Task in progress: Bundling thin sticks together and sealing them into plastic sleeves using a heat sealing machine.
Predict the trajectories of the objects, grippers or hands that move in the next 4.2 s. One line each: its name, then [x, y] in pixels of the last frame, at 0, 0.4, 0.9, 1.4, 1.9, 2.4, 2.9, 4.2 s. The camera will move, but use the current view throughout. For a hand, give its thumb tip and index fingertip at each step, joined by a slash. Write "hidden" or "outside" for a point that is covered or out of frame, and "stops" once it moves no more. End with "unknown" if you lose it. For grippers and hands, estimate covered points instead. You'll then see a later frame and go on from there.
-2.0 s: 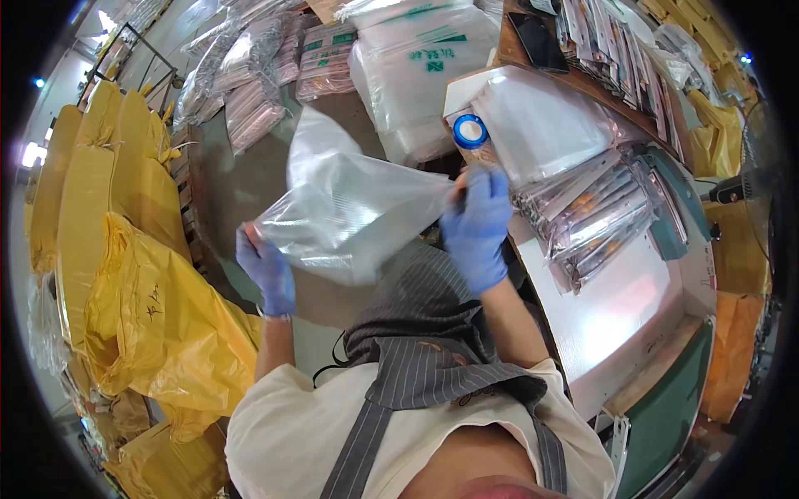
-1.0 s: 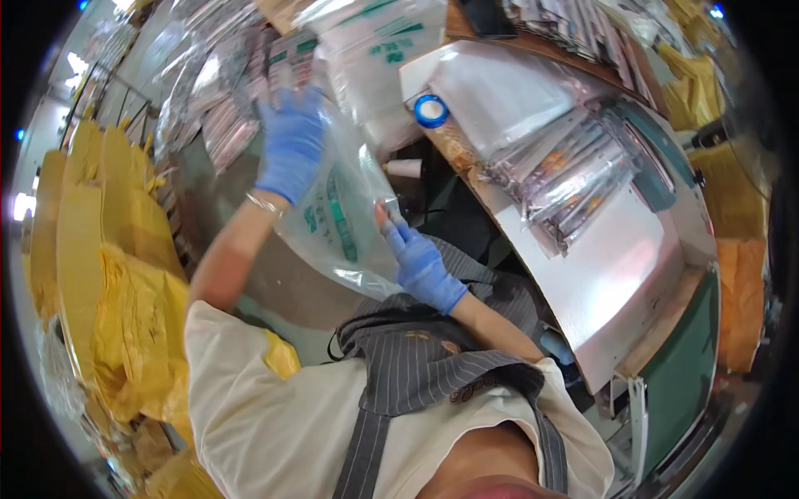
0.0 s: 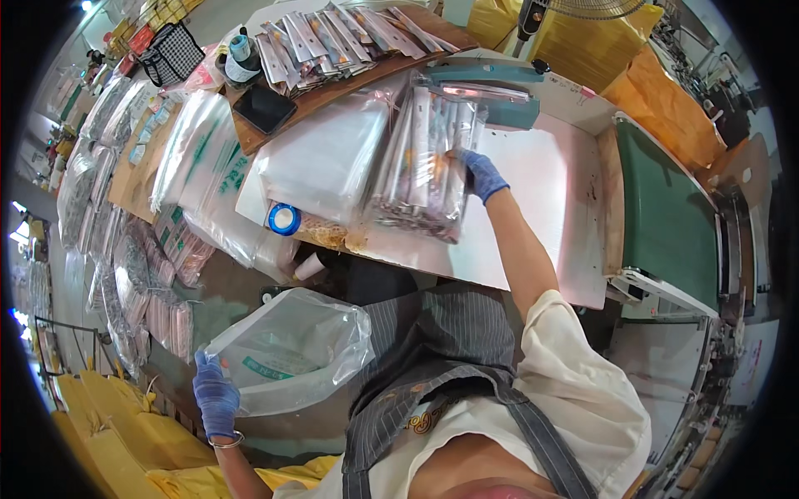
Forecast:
large clear bag with green print: [290, 352] [291, 353] [272, 375] [249, 358] [236, 299] [276, 229] [271, 308] hidden
stack of sealed chopstick packs: [427, 160] [411, 165] [299, 266] [258, 326] [272, 258] [250, 241] [270, 326] hidden
left hand: [222, 381]/[220, 357] [224, 381]/[216, 353] [241, 360]/[224, 318] [205, 349]/[191, 309] [357, 382]/[351, 362] [389, 356]/[393, 355] [361, 338]/[364, 329] [489, 384]/[493, 385]
right hand: [449, 150]/[450, 158] [444, 161]/[436, 162] [351, 250]/[336, 236] [303, 342]/[280, 312] [309, 258]/[297, 245] [374, 303]/[366, 295] [284, 336]/[282, 330] [468, 411]/[482, 406]

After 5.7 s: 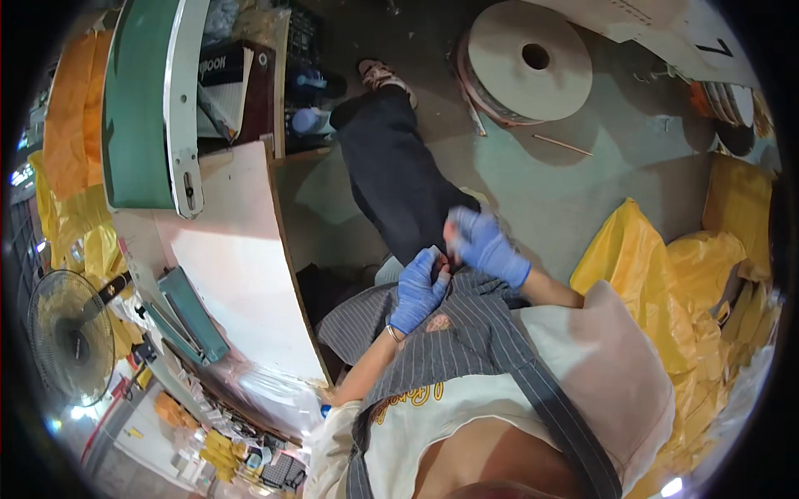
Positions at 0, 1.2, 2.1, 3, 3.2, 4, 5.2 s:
left hand: [446, 266]/[443, 260] [325, 294]/[374, 252] unknown
right hand: [449, 230]/[453, 227] [440, 248]/[445, 199] unknown

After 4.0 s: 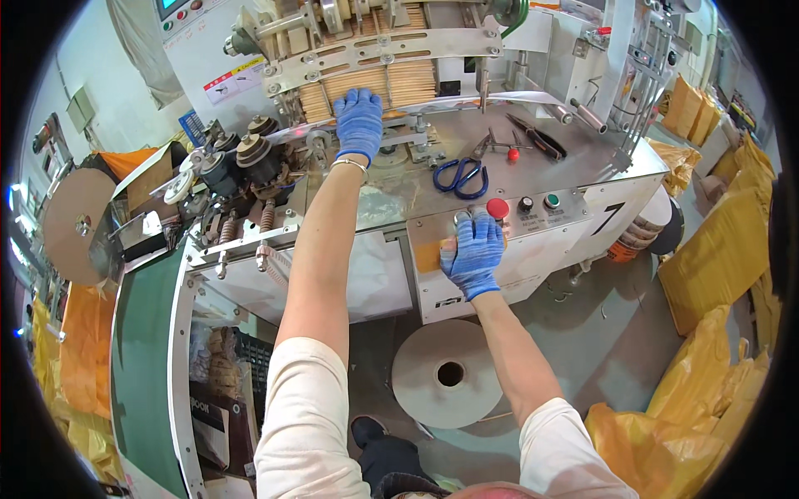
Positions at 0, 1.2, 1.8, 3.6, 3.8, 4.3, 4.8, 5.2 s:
left hand: [375, 107]/[374, 98] outside outside unknown
right hand: [452, 237]/[464, 215] [218, 422]/[212, 401] outside outside outside outside [175, 409]/[179, 391] [151, 401]/[151, 375]

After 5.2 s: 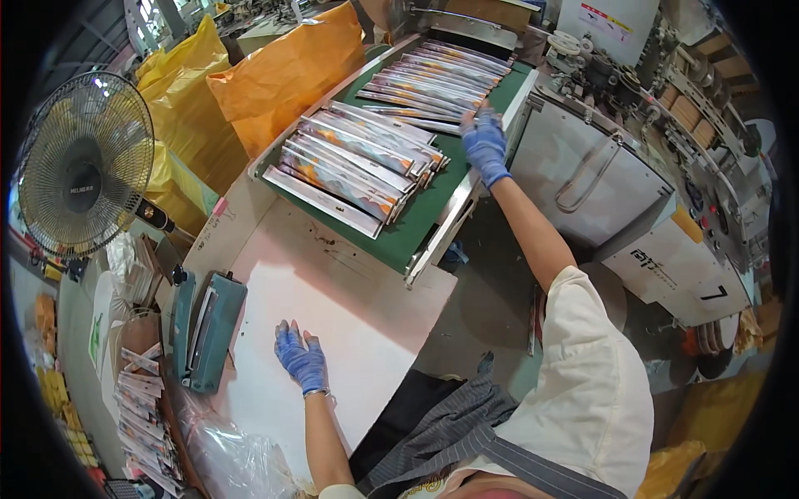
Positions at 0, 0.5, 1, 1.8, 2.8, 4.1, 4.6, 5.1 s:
thin chopstick wrapper: [418, 122] [418, 122] [418, 122] [457, 141] [408, 174] [506, 284] [539, 283] [575, 263]
left hand: [306, 337]/[293, 325] [317, 325]/[305, 312] [329, 315]/[316, 303] [349, 319]/[333, 306] [426, 259]/[405, 244] [494, 350]/[483, 331] [507, 351]/[493, 332] [560, 307]/[552, 295]
right hand: [465, 115]/[489, 102] [508, 91]/[522, 92] [512, 89]/[521, 95] [412, 133]/[411, 128] [424, 207]/[394, 186] [460, 190]/[452, 202] [500, 224]/[494, 216] [582, 224]/[572, 223]

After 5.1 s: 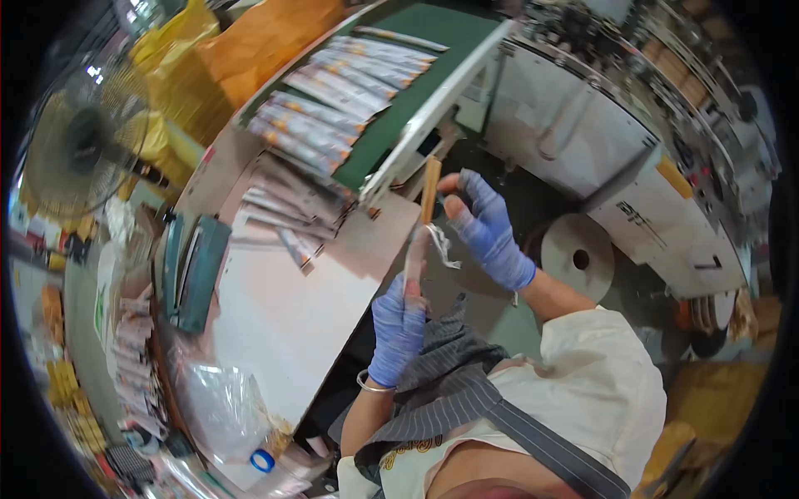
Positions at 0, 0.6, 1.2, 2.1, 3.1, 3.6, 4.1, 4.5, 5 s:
thin chopstick wrapper: [416, 259] [374, 304] [368, 289] [375, 52] hidden hidden hidden hidden hidden
bare wooden chopsticks: [429, 193] [670, 119] hidden hidden hidden hidden hidden hidden hidden
bundle of wrapped chopsticks: [290, 210] [290, 210] [290, 210] [290, 210] [290, 210] [295, 211] [223, 266] [204, 304] [264, 360]
left hand: [424, 290]/[426, 274] [378, 323]/[380, 317] [373, 313]/[374, 304] [335, 281]/[303, 257] [148, 293]/[145, 300] [260, 197]/[243, 223] [241, 289]/[217, 268] [227, 341]/[162, 293] [249, 364]/[244, 323]
right hand: [441, 215]/[439, 210] [665, 123]/[664, 118] [670, 120]/[670, 117] [379, 63]/[374, 68] [295, 149]/[278, 136] [273, 170]/[296, 163] [232, 281]/[233, 231] [240, 334]/[188, 241] [220, 349]/[198, 306]

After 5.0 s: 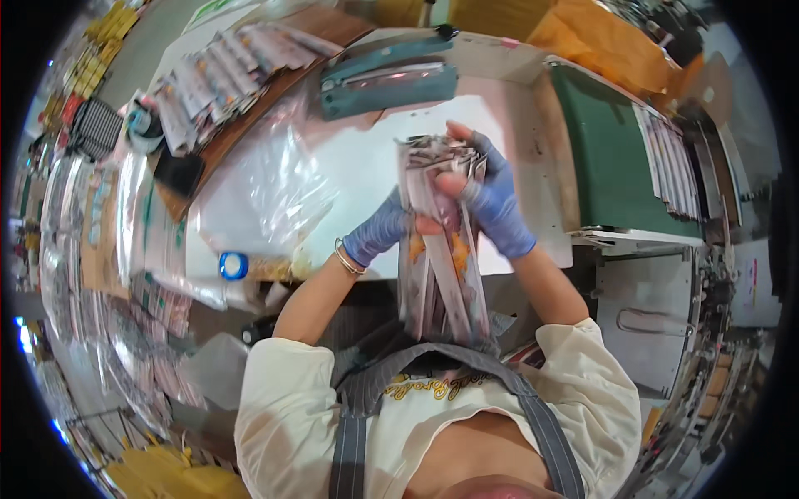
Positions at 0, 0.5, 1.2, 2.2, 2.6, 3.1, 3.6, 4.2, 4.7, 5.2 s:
bundle of wrapped chopsticks: [441, 237] [407, 301] [393, 311] [417, 306] [422, 301] [386, 124] [401, 130] [445, 140] [404, 162] [392, 173]
clear plastic sleeve: [272, 185] [272, 185] [295, 196] [361, 199] [415, 258] [382, 109] [400, 120] [441, 133] [403, 160] [393, 169]
teal heat sealer: [388, 79] [388, 79] [388, 79] [388, 79] [388, 79] [388, 79] [388, 79] [374, 66] [396, 91] [391, 82]
left hand: [439, 229]/[454, 190] [345, 287]/[332, 268] [323, 261]/[325, 231] [368, 256]/[375, 222] [398, 335]/[418, 319] [300, 95]/[301, 73] [389, 111]/[386, 87] [430, 103]/[425, 102] [387, 128]/[387, 130] [268, 195]/[263, 187]
right hand: [445, 192]/[450, 130] [392, 238]/[378, 241] [349, 242]/[336, 247] [394, 242]/[411, 212] [446, 329]/[449, 299] [482, 119]/[477, 116] [436, 114]/[436, 86] outside [457, 56]/[455, 53] [405, 169]/[401, 148]

